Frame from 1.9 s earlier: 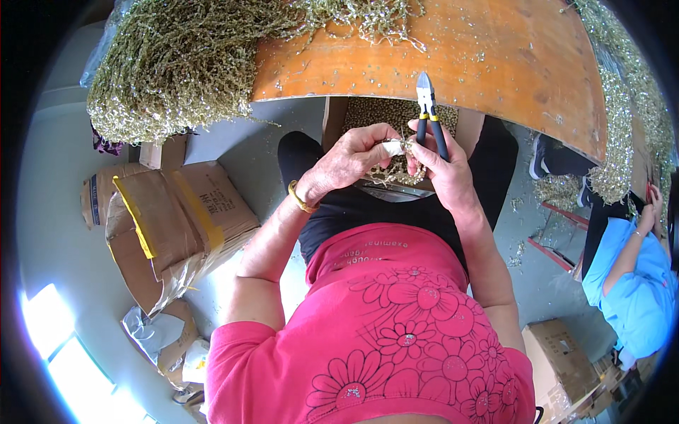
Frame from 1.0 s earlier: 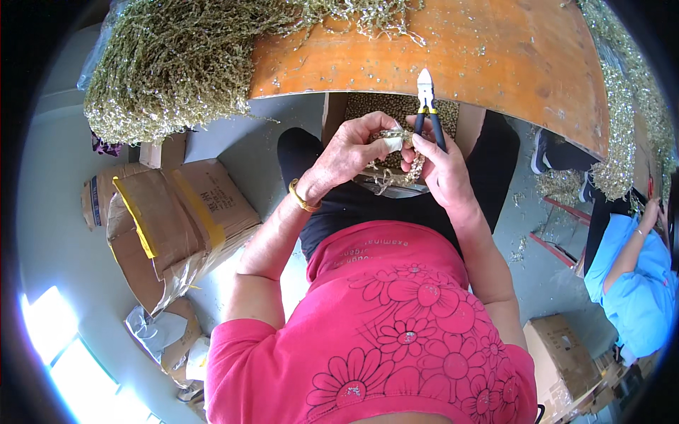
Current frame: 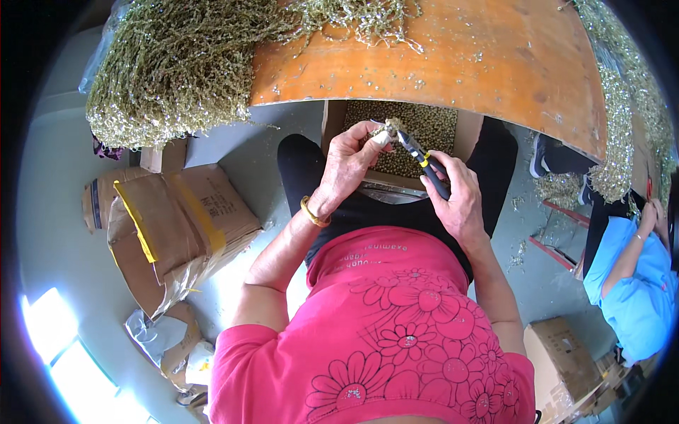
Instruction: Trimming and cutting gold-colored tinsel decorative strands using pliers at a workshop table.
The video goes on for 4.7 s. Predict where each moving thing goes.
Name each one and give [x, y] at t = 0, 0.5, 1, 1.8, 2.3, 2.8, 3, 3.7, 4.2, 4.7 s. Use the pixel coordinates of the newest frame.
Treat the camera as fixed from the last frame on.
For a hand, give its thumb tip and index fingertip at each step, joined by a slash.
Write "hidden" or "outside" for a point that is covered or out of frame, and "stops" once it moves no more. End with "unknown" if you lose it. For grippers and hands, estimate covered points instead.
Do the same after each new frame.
black and yellow cutting pliers: [423, 161] [420, 161] [426, 157] [430, 140] [455, 144] [560, 125] [590, 110] [552, 169] [463, 111] outside
small bunch of gold tinsel strands: [388, 131] [386, 135] [390, 133] [404, 181] [430, 186] [539, 105] [556, 82] [526, 61] stops
tangled clump of gold tinsel: [353, 17] [353, 17] [353, 17] [353, 17] [353, 17] [353, 17] [353, 17] [353, 17] [395, 18] [373, 22]
left hand: [385, 137]/[390, 136] [385, 143]/[387, 137] [379, 140]/[382, 138] [398, 162]/[395, 179] [407, 191]/[411, 194] [481, 39]/[477, 45] [527, 17]/[521, 20] outside [367, 56]/[377, 35] [431, 50]/[433, 41]
right hand: [428, 180]/[434, 156] [426, 181]/[432, 155] [430, 173]/[432, 154] [415, 168]/[420, 135] [452, 177]/[436, 156] [550, 146]/[544, 129] [581, 124]/[581, 115] [542, 175]/[544, 162] [450, 126]/[452, 107] [444, 14]/[443, 8]

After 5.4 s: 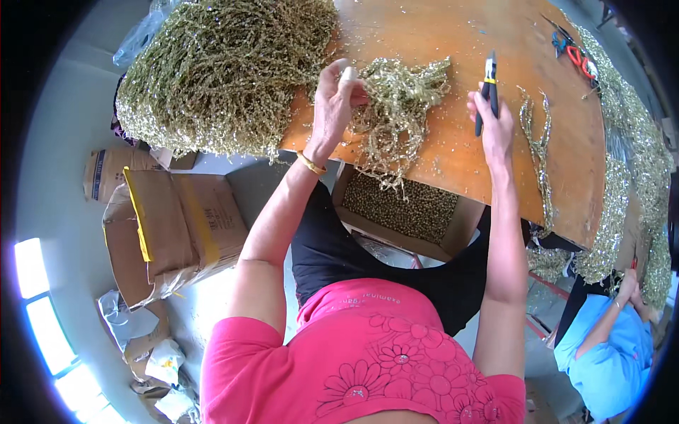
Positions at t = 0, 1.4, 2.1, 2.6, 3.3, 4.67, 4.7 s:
black and yellow cutting pliers: [489, 83] [460, 43] [385, 59] [473, 152] [497, 216] [445, 214] [446, 213]
tangled clump of gold tinsel: [398, 106] [435, 78] [438, 63] [440, 130] stops
small bunch of gold tinsel strands: hidden outside [413, 211] [404, 228] [437, 217] [420, 210] [421, 210]
left hand: [353, 72]/[352, 66] [254, 7]/outside [398, 249]/[403, 245] [399, 207]/[410, 204] [412, 204]/[420, 207] [415, 196]/[417, 201] [414, 196]/[417, 202]
right hand: [476, 94]/[476, 87] [455, 54]/[458, 58] [394, 75]/[405, 65] [459, 165]/[467, 150] [479, 232]/[479, 210] [429, 226]/[441, 208] [430, 225]/[441, 208]

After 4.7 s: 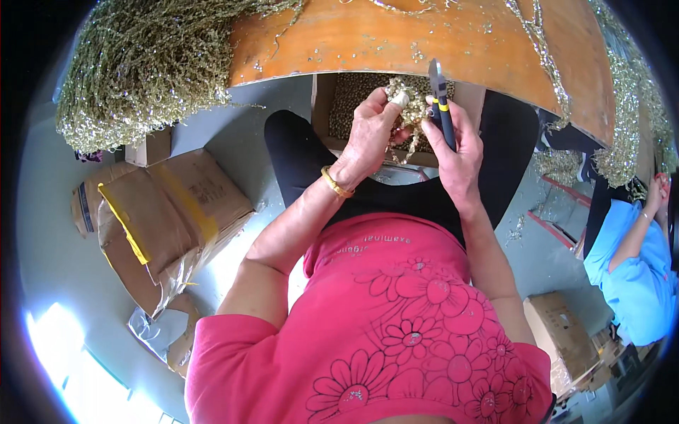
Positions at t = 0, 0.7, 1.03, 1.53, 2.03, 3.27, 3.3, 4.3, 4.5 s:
black and yellow cutting pliers: [442, 106] [455, 91] [454, 98] [451, 102] [454, 66] [448, 80] [444, 80] [449, 73] [450, 74]
small bunch of gold tinsel strands: [411, 109] [411, 129] [416, 131] [401, 95] [384, 118] [418, 118] [416, 119] [405, 119] [406, 114]
left hand: [399, 95]/[404, 103] [404, 124]/[408, 106] [406, 129]/[405, 119] [373, 66]/[371, 58] [381, 74]/[397, 85] [411, 99]/[419, 93] [410, 99]/[418, 91] [400, 84]/[414, 85] [401, 86]/[404, 81]
right hand: [426, 124]/[435, 102] [441, 114]/[432, 92] [438, 123]/[434, 103] [440, 122]/[444, 109] [435, 95]/[440, 64] [424, 108]/[435, 83] [423, 108]/[434, 82] stops

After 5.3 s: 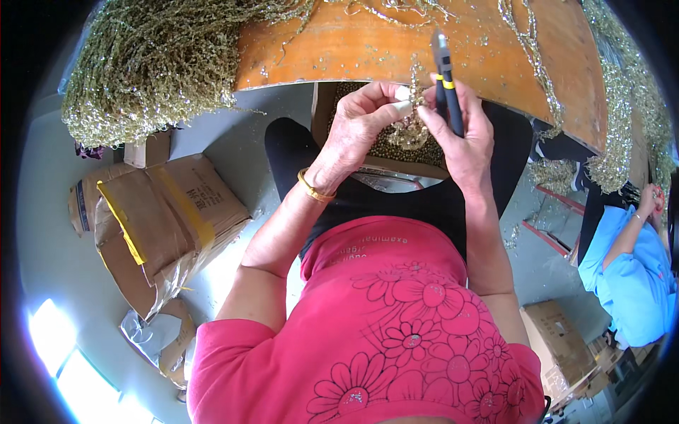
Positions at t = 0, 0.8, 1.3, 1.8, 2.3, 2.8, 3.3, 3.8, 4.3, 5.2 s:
black and yellow cutting pliers: [446, 84] [438, 82] [436, 85] [448, 119] [432, 127] [422, 134] [394, 138] [401, 141] [407, 143] [387, 150]
small bunch of gold tinsel strands: [412, 119] [410, 117] [409, 119] [390, 122] [391, 108] [385, 118] [356, 178] [318, 121] [368, 129] [337, 171]
left hand: [405, 106]/[409, 96] [408, 113]/[410, 99] [406, 111]/[410, 98] [396, 109]/[402, 99] [394, 116]/[395, 100] [386, 124]/[391, 115] [359, 127]/[363, 144] [374, 135]/[367, 117] [375, 129]/[379, 126] [356, 137]/[362, 144]
right hand: [425, 109]/[434, 81] [425, 109]/[424, 88] [424, 112]/[418, 99] [446, 138]/[452, 112] [435, 151]/[443, 121] [423, 156]/[426, 137] [396, 152]/[395, 133] [399, 161]/[396, 149] [406, 165]/[399, 141] [392, 163]/[389, 150]

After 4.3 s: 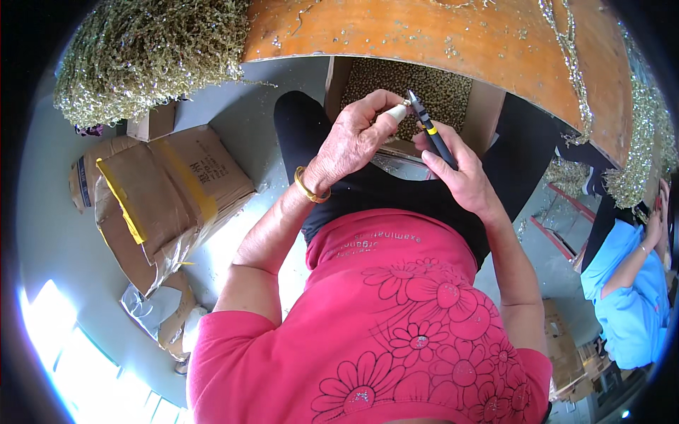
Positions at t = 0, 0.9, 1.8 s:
black and yellow cutting pliers: [431, 130] [406, 134] [398, 126]
small bunch of gold tinsel strands: [390, 112] [352, 153] [347, 160]
left hand: [398, 113]/[402, 109] [375, 118]/[380, 126] [374, 117]/[372, 118]
right hand: [427, 154]/[422, 128] [410, 149]/[408, 134] [406, 137]/[407, 121]

